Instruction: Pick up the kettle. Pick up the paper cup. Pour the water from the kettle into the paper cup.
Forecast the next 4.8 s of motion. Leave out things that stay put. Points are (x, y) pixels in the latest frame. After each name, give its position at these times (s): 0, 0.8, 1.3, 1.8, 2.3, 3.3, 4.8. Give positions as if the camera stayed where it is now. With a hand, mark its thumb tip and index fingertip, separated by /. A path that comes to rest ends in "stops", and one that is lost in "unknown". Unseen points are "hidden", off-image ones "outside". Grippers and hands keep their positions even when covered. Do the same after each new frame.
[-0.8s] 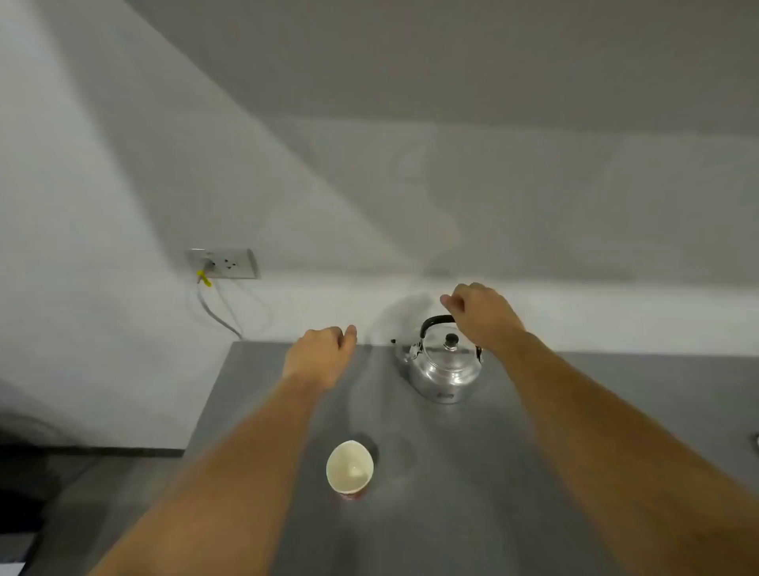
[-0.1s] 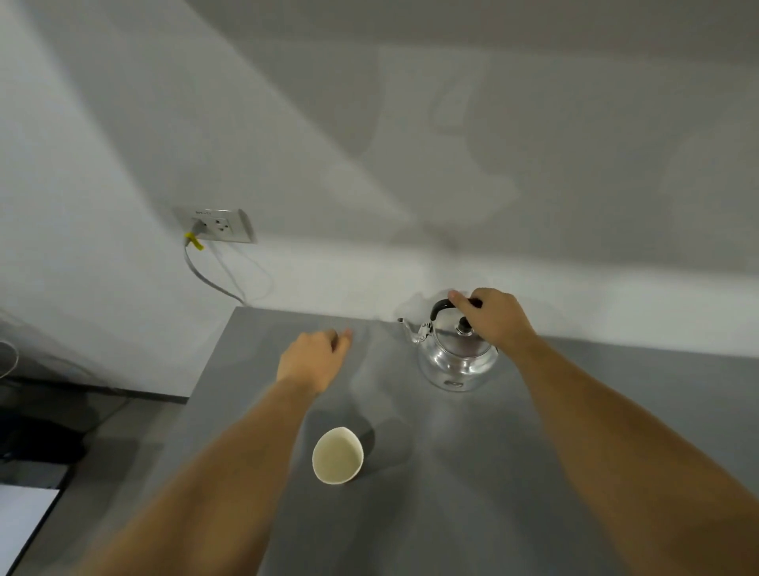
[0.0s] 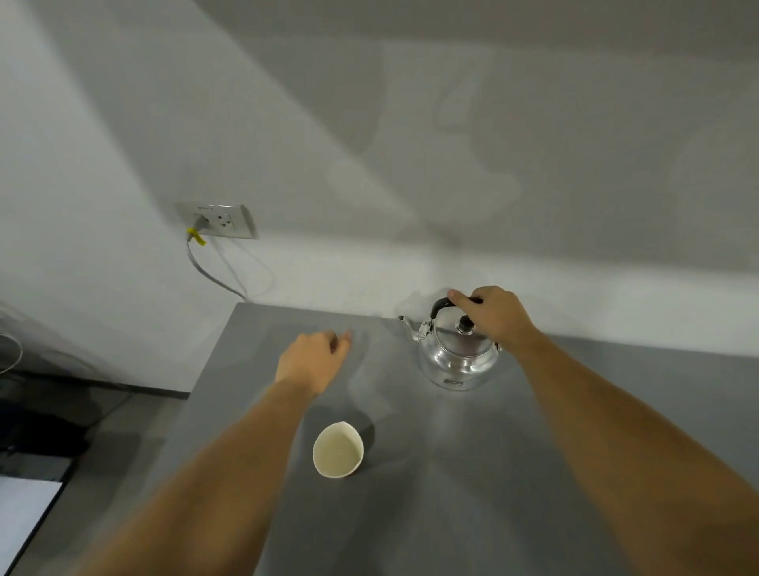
silver metal kettle: (457, 350) (435, 440) (417, 471) (410, 476) (419, 464) (424, 456) (425, 455)
left hand: (348, 333)/(329, 362) (314, 466)/(313, 432) (354, 485)/(339, 430) (357, 476)/(343, 432) stops
right hand: (450, 290)/(478, 320) (407, 363)/(456, 386) (369, 401)/(417, 419) (348, 411)/(388, 425) (339, 412)/(372, 422) (335, 412)/(360, 423) (332, 414)/(358, 422)

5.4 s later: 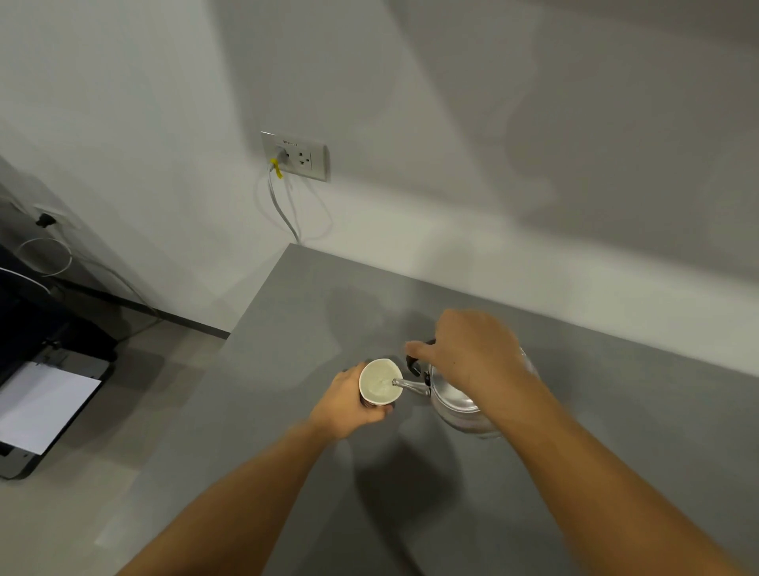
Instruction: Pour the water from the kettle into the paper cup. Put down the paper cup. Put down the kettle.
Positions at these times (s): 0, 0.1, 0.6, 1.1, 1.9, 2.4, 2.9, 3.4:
silver metal kettle: (472, 395) (472, 399) (477, 402) (489, 429) (507, 427) (512, 345) (496, 314) (492, 311)
left hand: (393, 408)/(388, 371) (394, 407)/(393, 371) (396, 411)/(394, 374) (389, 419)/(386, 379) (352, 367)/(355, 356) (381, 303)/(383, 296) (396, 283)/(397, 278) (398, 285)/(400, 279)
right hand: (413, 343)/(449, 356) (418, 342)/(460, 358) (446, 349)/(487, 375) (476, 364)/(519, 402) (529, 352)/(553, 398) (525, 279)/(538, 317) (495, 262)/(511, 291) (494, 258)/(511, 286)

